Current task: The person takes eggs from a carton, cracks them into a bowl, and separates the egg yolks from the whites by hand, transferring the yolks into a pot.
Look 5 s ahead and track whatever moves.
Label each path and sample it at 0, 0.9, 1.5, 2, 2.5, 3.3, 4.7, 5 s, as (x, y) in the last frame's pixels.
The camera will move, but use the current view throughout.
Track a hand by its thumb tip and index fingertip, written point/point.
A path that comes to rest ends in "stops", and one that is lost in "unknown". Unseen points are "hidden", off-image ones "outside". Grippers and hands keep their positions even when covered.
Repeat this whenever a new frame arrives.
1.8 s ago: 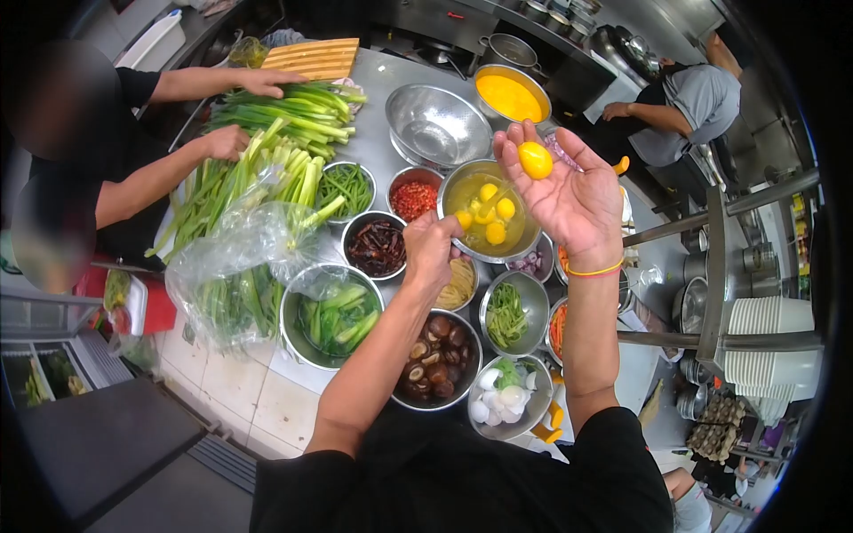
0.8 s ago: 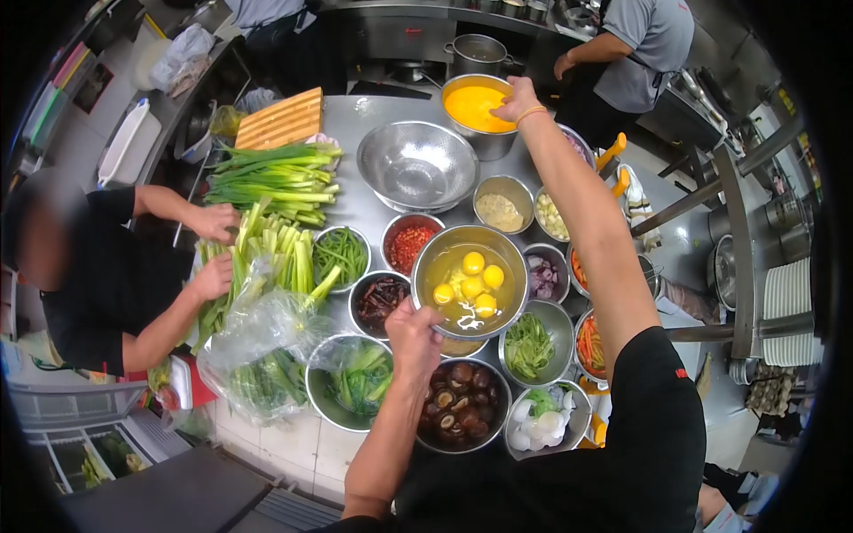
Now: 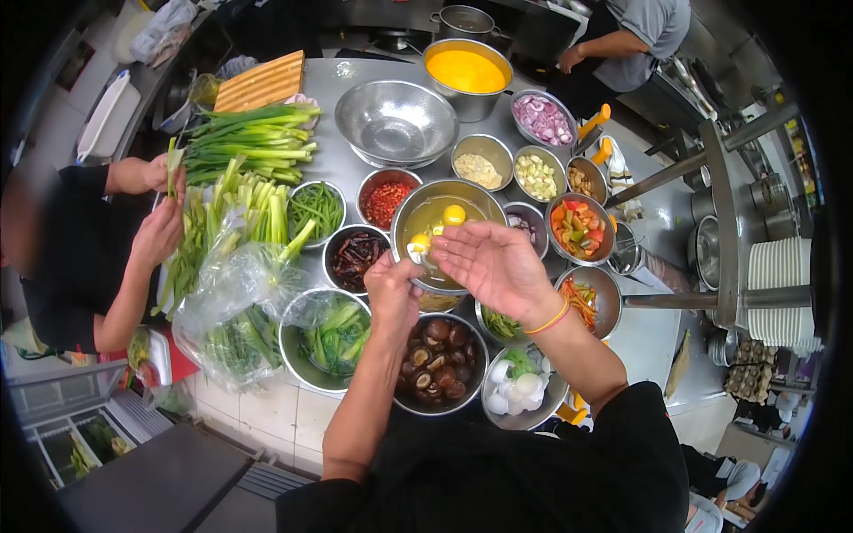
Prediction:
small steel bowl of eggs: (448, 235) (452, 235) (463, 205) (453, 185) (442, 205) (433, 230) (432, 226) (442, 226)
egg yolk: hidden (428, 231) (478, 144) (475, 86) hidden hidden hidden hidden
egg yolk: hidden hidden hidden hidden hidden hidden (418, 207) (437, 215)
left hand: (415, 263)/(415, 251) (417, 265)/(414, 257) (428, 232)/(427, 222) (421, 212)/(421, 202) (412, 233)/(410, 223) (405, 258)/(400, 253) (403, 253)/(399, 250) (412, 251)/(409, 247)
right hand: (474, 226)/(446, 232) (441, 200)/(418, 204) (506, 102)/(458, 110) (491, 62)/(463, 67) (489, 44)/(475, 63) (461, 205)/(435, 221) (439, 178)/(407, 185) (457, 180)/(420, 188)

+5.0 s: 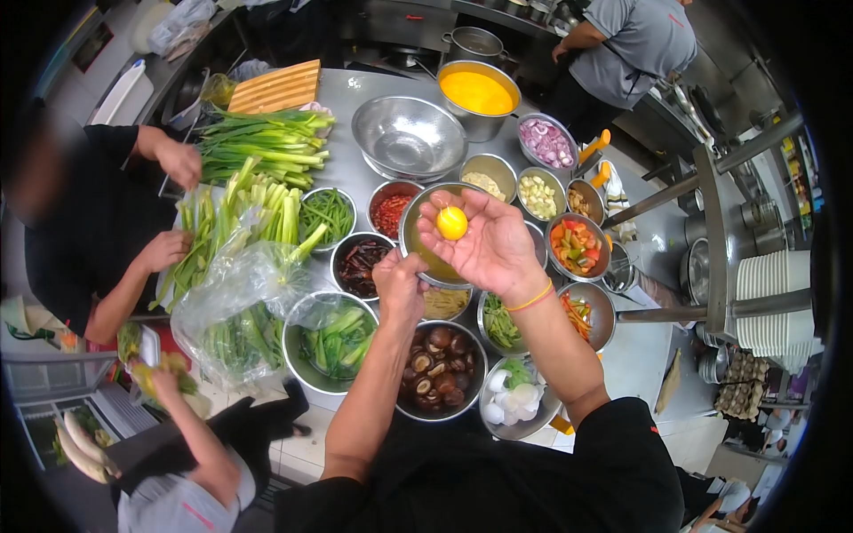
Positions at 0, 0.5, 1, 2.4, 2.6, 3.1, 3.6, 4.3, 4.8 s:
egg yolk: (452, 223) (465, 228) (478, 208) hidden hidden hidden hidden hidden hidden
egg yolk: hidden hidden hidden hidden hidden hidden (438, 231) (454, 222) (476, 214)
right hand: (472, 192)/(438, 197) (488, 185)/(444, 194) (501, 168)/(457, 175) (514, 151)/(487, 159) (507, 210)/(475, 225) (484, 225)/(457, 241) (463, 211)/(440, 219) (471, 196)/(444, 198) (504, 176)/(458, 178)

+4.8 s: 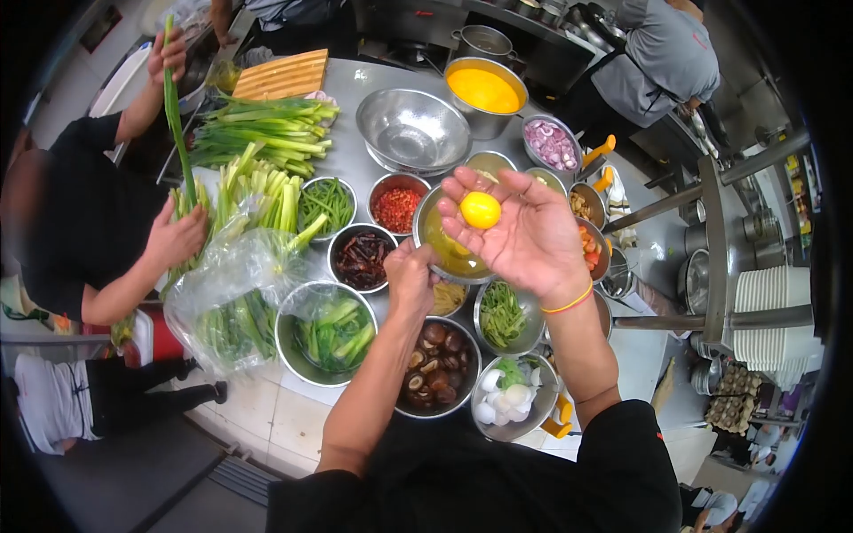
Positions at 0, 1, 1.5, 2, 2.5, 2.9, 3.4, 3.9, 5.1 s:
small steel bowl of eggs: (462, 232) (473, 232) (472, 233) (472, 233) (471, 230) (472, 230) (462, 242) (463, 231) (477, 242)
egg yolk: (480, 209) (521, 194) (525, 193) (520, 203) (521, 193) (517, 188) (498, 78) hidden hidden
left hand: (433, 250)/(433, 248) (445, 251)/(438, 257) (447, 250)/(438, 257) (448, 248)/(441, 254) (446, 247)/(441, 250) (446, 246)/(440, 251) (428, 262)/(429, 255) (429, 252)/(430, 245) (446, 263)/(443, 254)
right hand: (510, 172)/(463, 172) (552, 148)/(501, 144) (537, 161)/(500, 159) (526, 167)/(514, 169) (517, 169)/(503, 167) (521, 155)/(507, 151) (514, 67)/(493, 66) (530, 100)/(501, 101) (497, 207)/(468, 207)

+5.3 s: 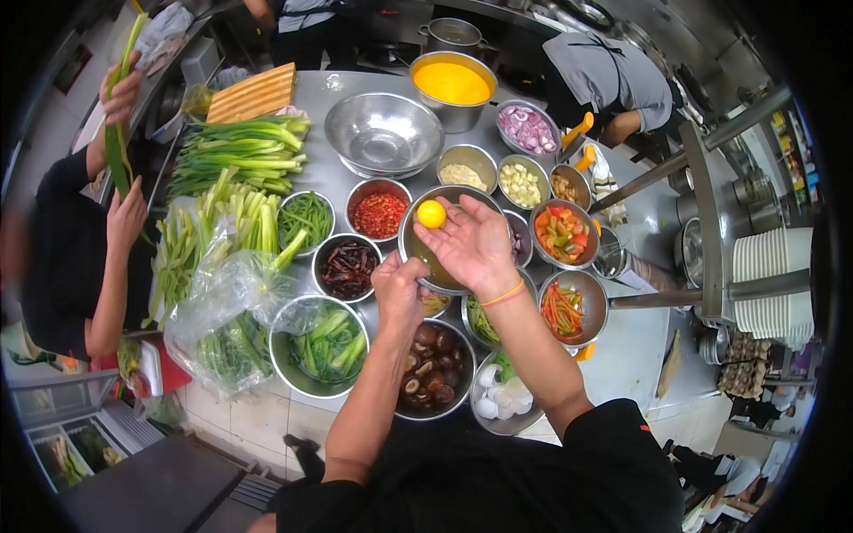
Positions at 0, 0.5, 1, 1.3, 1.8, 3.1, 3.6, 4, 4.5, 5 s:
small steel bowl of eggs: (452, 240) (448, 236) (451, 240) (443, 238) (432, 241) (435, 245) (433, 246) (435, 244) stops
egg yolk: (431, 213) (451, 226) (468, 203) (447, 198) (452, 64) hidden hidden hidden hidden hidden
egg yolk: hidden hidden (451, 236) (444, 238) (434, 241) (422, 232) (421, 216) (426, 216) (424, 230) (435, 226)
left hand: (422, 264)/(419, 258) (418, 259)/(415, 256) (422, 263)/(421, 257) (416, 262)/(410, 261) (403, 267)/(400, 261) (407, 273)/(404, 264) (406, 272)/(402, 267) (407, 270)/(403, 266) (407, 265)/(403, 264) (410, 262)/(407, 261)
right hand: (466, 198)/(438, 201) (477, 189)/(441, 188) (504, 157)/(450, 155) (467, 163)/(437, 171) (476, 42)/(463, 53) (454, 217)/(427, 227) (448, 206)/(421, 210) (447, 199)/(425, 200) (447, 197)/(419, 199) (463, 186)/(423, 188)

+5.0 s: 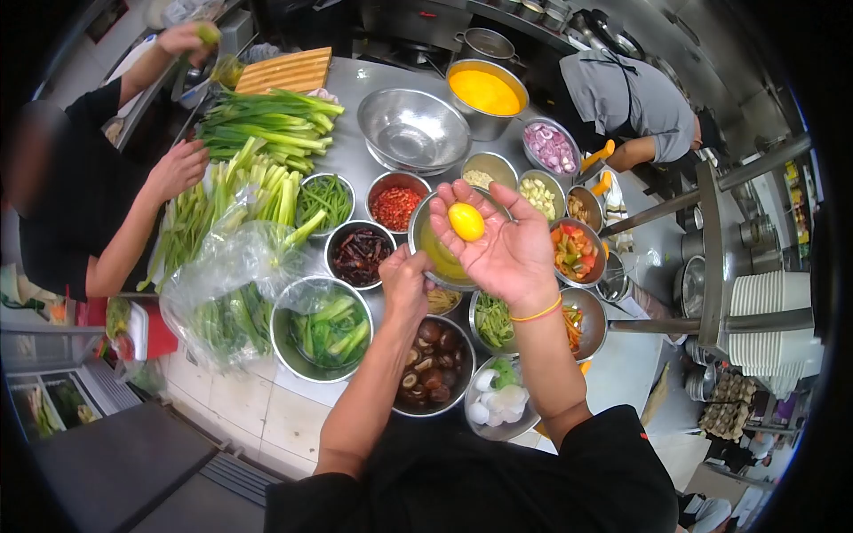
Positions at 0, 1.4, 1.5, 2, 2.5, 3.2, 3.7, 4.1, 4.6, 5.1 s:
small steel bowl of eggs: (460, 237) (467, 245) (467, 245) (467, 241) (414, 280) (180, 396) (128, 424) (102, 419) (84, 399) (52, 334)
egg yolk: (467, 221) (498, 232) (494, 226) (516, 187) hidden hidden hidden hidden hidden hidden
left hand: (429, 256)/(426, 254) (445, 262)/(439, 262) (445, 262)/(440, 261) (440, 260)/(436, 264) (379, 313)/(380, 294) (177, 426)/(172, 414) (137, 449)/(135, 450) (110, 441)/(109, 445) (89, 415)/(88, 419) (51, 350)/(51, 353)
right hand: (497, 188)/(461, 184) (500, 196)/(488, 199) (498, 198)/(484, 197) (516, 154)/(496, 145) (518, 59)/(508, 66) (174, 271)/(163, 286) (101, 355)/(100, 362) (78, 341)/(77, 346) (53, 308)/(53, 313) (45, 247)/(44, 251)

